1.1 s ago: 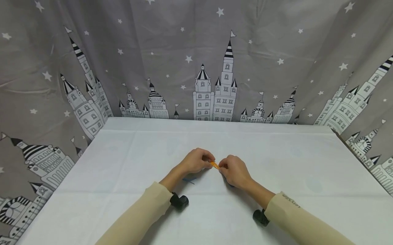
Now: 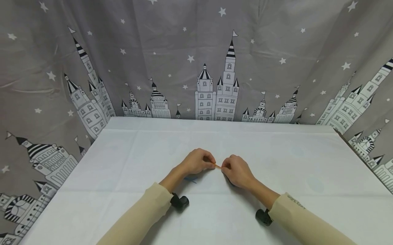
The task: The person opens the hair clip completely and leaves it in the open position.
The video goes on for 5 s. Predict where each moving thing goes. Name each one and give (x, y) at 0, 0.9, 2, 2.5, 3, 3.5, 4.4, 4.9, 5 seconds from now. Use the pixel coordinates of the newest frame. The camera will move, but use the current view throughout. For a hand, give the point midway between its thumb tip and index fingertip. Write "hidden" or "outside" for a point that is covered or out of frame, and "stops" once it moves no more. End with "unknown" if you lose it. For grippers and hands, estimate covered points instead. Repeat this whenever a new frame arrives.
orange hair clip: (218, 167) (216, 167) (211, 173) (211, 174) (211, 175) (211, 176) (209, 176) (208, 169) (208, 169)
left hand: (208, 165) (205, 167) (203, 174) (203, 175) (203, 176) (202, 177) (199, 176) (198, 170) (198, 169)
right hand: (215, 169) (211, 169) (207, 177) (207, 177) (207, 178) (206, 178) (205, 177) (204, 171) (204, 171)

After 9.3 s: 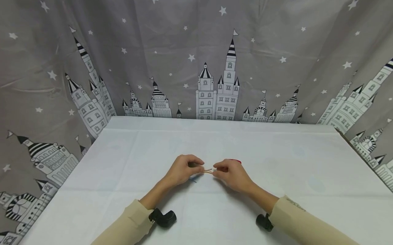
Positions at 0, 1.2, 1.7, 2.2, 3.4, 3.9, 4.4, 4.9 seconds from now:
left hand: (197, 167) (216, 170) (220, 171) (222, 173) (220, 178) stops
right hand: (206, 170) (226, 177) (227, 182) stops

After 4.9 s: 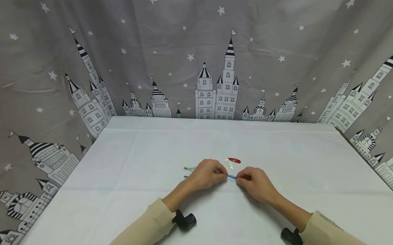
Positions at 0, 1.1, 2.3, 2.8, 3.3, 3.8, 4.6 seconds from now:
light blue hair clip: (232, 177) (220, 183) (218, 192) (217, 191) (217, 192) (216, 195) (215, 190)
left hand: (219, 176) (209, 183) (208, 192) (207, 192) (206, 194) (206, 197) (205, 190)
right hand: (228, 180) (215, 186) (211, 193) (211, 193) (211, 194) (211, 197) (209, 193)

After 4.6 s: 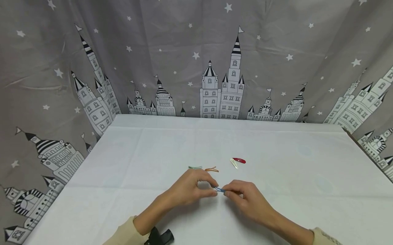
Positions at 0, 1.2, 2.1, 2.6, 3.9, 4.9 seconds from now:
light blue hair clip: (220, 191) (217, 178) (215, 179) stops
left hand: (210, 190) (207, 179) (204, 180) stops
right hand: (214, 193) (215, 179) stops

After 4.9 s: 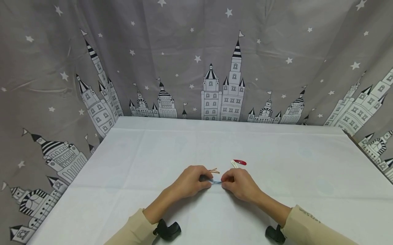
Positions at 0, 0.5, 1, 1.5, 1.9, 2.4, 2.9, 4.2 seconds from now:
left hand: (204, 181) (204, 181) (205, 177) (214, 168) (224, 158) (224, 158) (225, 160) (223, 167)
right hand: (215, 183) (215, 183) (214, 183) (219, 174) (228, 167) (231, 167) stops

